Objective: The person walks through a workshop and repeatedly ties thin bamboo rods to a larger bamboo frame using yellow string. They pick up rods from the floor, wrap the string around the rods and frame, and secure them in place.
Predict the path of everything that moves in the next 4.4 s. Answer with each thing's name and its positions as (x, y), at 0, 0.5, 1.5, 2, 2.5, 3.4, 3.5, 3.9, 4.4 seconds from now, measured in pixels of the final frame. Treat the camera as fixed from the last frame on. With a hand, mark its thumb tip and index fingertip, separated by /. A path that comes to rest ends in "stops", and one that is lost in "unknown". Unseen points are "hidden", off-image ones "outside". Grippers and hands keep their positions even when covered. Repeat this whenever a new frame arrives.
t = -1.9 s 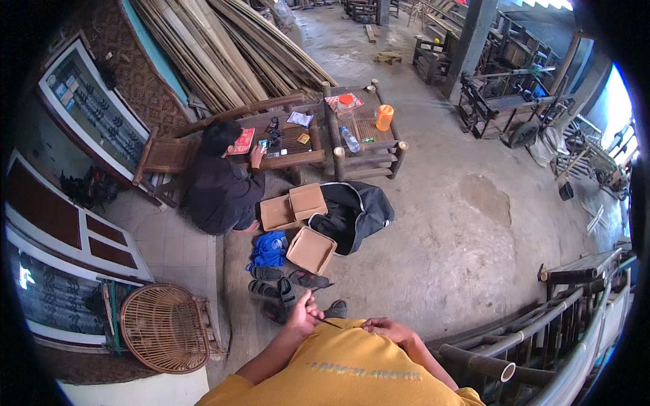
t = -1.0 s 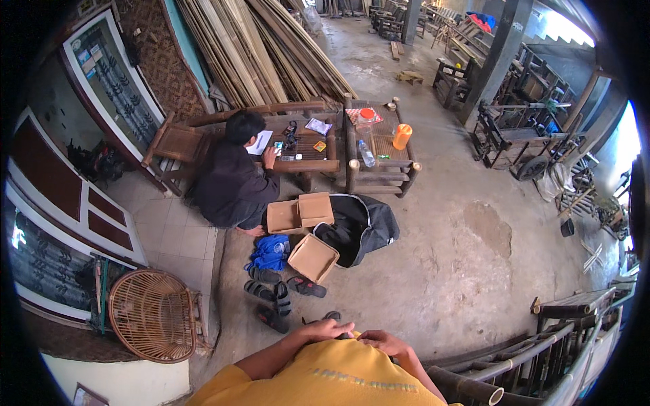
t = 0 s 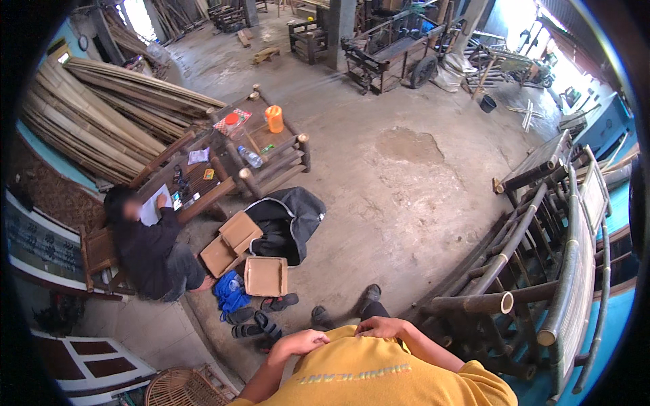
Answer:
left hand: (327, 344)/(328, 343) (346, 292)/(339, 298) (382, 172)/(381, 177) (402, 146)/(401, 151) (467, 100)/(467, 102) (464, 94)/(459, 96) (466, 93)/(461, 95) (484, 94)/(481, 96) (501, 86)/(499, 87)
right hand: (359, 336)/(356, 336) (407, 276)/(402, 281) (422, 107)/(417, 106) (421, 125)/(410, 122) (466, 83)/(460, 82) (491, 144)/(489, 147) (492, 142)/(491, 145) (521, 102)/(519, 104) (517, 119)/(516, 121)

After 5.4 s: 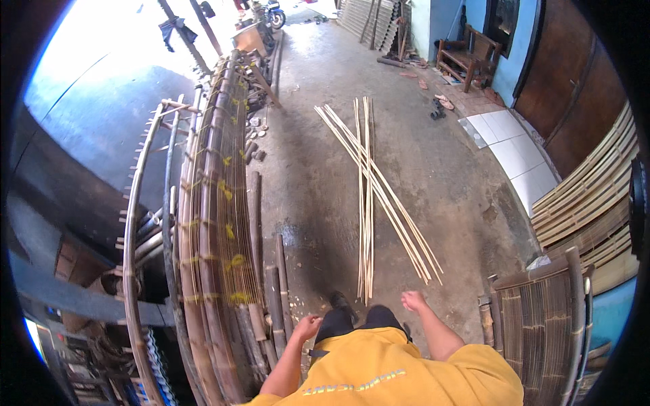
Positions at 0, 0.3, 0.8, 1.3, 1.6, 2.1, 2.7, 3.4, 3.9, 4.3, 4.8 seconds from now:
thin bamboo rod: (386, 185) (386, 185) (386, 185) (374, 173) (348, 124) (257, 73) (207, 147) (214, 84) (217, 84) stops
left hand: (321, 317)/(319, 314) (325, 233)/(324, 230) (354, 197)/(351, 199) (351, 182)/(351, 183) (341, 196)/(341, 198) (263, 121)/(260, 122) (192, 196)/(195, 204) (223, 79)/(220, 81) (223, 78)/(222, 80) stops
right hand: (402, 293)/(401, 297) (394, 255)/(393, 257) (372, 192)/(375, 192) (378, 185)/(380, 186) (365, 145)/(367, 147) (253, 74)/(252, 79) (220, 139)/(220, 147) (270, 79)/(269, 83) (258, 73)/(258, 77) (236, 69)/(234, 72) (211, 77)/(215, 80)

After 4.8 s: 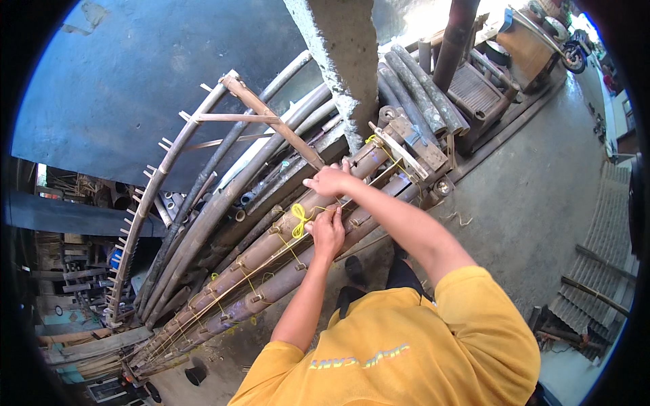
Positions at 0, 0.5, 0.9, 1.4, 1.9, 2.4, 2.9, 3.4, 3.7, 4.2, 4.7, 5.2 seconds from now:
yellow string 1: (301, 218) (342, 209) (368, 185) stops
yellow string 2: (391, 158) (391, 158) (392, 164) (349, 147) (390, 160) (398, 167) (398, 167) (398, 167) (398, 167) (398, 167) (398, 167) hidden
yellow string 3: (288, 247) hidden hidden hidden hidden (287, 250) (234, 234) (288, 255) (290, 250) stops
yellow string 4: hidden hidden hidden hidden hidden (207, 321) (207, 321) (229, 303) (238, 296) (197, 270) (251, 285) (223, 289)
left hand: (338, 211)/(338, 209) (313, 162)/(320, 164) (365, 167)/(359, 166) (391, 172)/(388, 171) (349, 120)/(351, 121) (278, 239)/(278, 237) (292, 246)/(295, 244) (268, 200)/(272, 199) (245, 234)/(244, 229) (256, 269)/(259, 264) (229, 249)/(237, 247) (218, 286)/(220, 281)
right hand: (302, 181)/(315, 182) (349, 267)/(359, 269) (423, 204)/(418, 201) (351, 147)/(367, 155) (397, 222)/(409, 223) (325, 271)/(316, 275) (255, 235)/(264, 239) (310, 301)/(315, 297) (277, 314)/(272, 310) (224, 258)/(241, 252) (272, 319)/(283, 320) (236, 332)/(237, 332)

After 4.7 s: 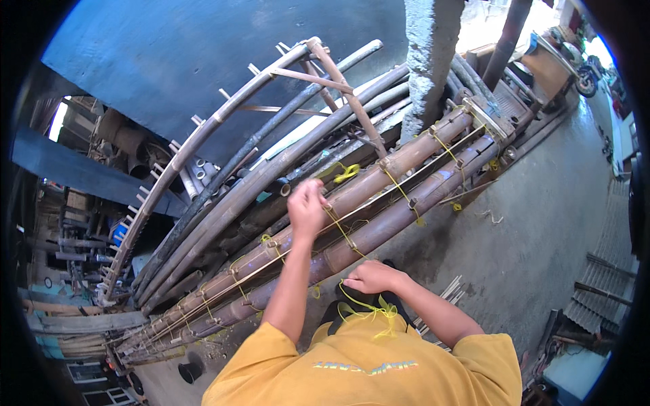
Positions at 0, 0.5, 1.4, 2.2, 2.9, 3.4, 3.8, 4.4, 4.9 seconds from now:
yellow string 4: (340, 229) (279, 250) stops
yellow string 5: (276, 250) (283, 268) (271, 285) (232, 294) (201, 290) (227, 319) (234, 294) stops
yellow string 6: hidden hidden hidden hidden (200, 314) (200, 314) (199, 307) (198, 295) (211, 319)
left hand: (316, 186)/(322, 188) (279, 242)/(280, 237) (263, 236)/(270, 233) (242, 284)/(241, 278) (250, 280)/(246, 276) (243, 279)/(246, 276) (227, 240)/(233, 240) (219, 301)/(215, 293) (212, 298)/(216, 294)
right hand: (350, 282)/(360, 284) (299, 300)/(297, 301) (329, 267)/(326, 281) (275, 300)/(266, 303) (205, 301)/(212, 304) (226, 310)/(240, 315) (255, 330)/(264, 327) (176, 308)/(177, 310) (209, 343)/(223, 344)

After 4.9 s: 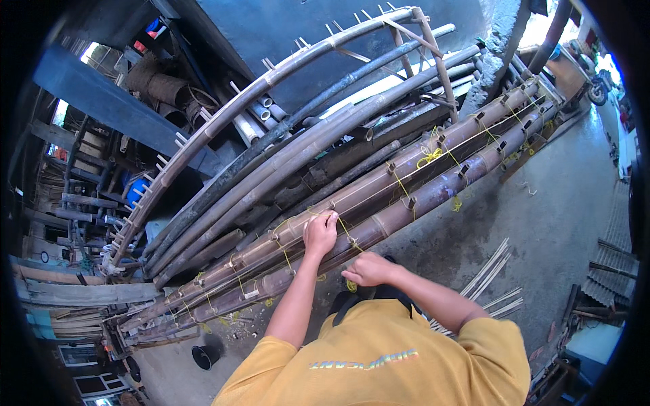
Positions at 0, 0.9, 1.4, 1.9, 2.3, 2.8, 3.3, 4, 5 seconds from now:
yellow string 6: (346, 233) (341, 220) (341, 220) (341, 220) (341, 220) (341, 220) (341, 220) hidden hidden
yellow string 7: (285, 256) (250, 247) (281, 266) (279, 260) stops
yellow string 8: hidden (237, 284) (237, 284) (250, 287) (262, 290) (216, 309) (237, 285) stops
yellow string 9: hidden hidden hidden hidden (207, 297) (207, 297) (195, 292) (179, 286) (228, 285)
left hand: (333, 215)/(331, 214) (292, 248)/(288, 240) (285, 244)/(287, 241) (270, 208)/(268, 203) (251, 277)/(248, 267) (244, 270)/(249, 267) (234, 229)/(238, 228) (219, 286)/(220, 280) (189, 276)/(193, 275)
right hand: (335, 273)/(350, 276) (259, 259)/(260, 264) (282, 302)/(300, 303) (286, 307)/(290, 302) (255, 294)/(251, 296) (218, 302)/(229, 303) (257, 321)/(264, 321) (182, 278)/(191, 273) (207, 337)/(208, 332)

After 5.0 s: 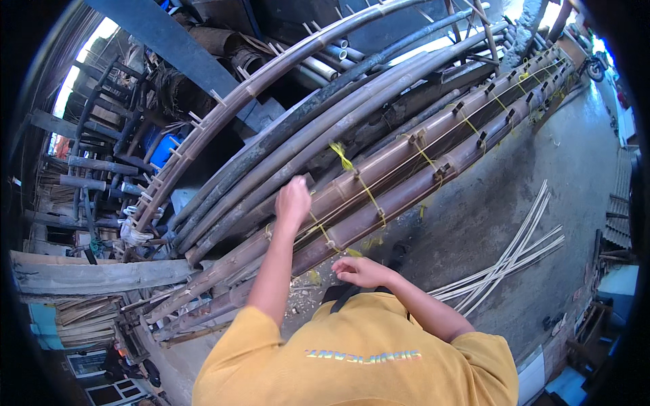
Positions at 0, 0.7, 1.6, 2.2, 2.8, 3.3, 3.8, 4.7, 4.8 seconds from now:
yellow string 10: (321, 227) (295, 195) (307, 203) (322, 224) hidden hidden hidden hidden hidden
yellow string 11: hidden (267, 249) (267, 249) (280, 267) (285, 263) (241, 271) (251, 252) (248, 224) (250, 225)
left hand: (307, 183)/(306, 187) (313, 224)/(313, 224) (301, 170)/(301, 167) (281, 245)/(278, 242) (298, 242)/(294, 238) (293, 241)/(293, 239) (290, 244)/(292, 244) (260, 198)/(264, 197) (263, 198)/(267, 198)
right hand: (342, 273)/(339, 267) (290, 217)/(304, 229) (328, 269)/(343, 267) (331, 275)/(332, 267) (320, 246)/(321, 242) (248, 229)/(263, 222) (307, 263)/(306, 260) (308, 262)/(307, 261) (307, 256)/(306, 253)

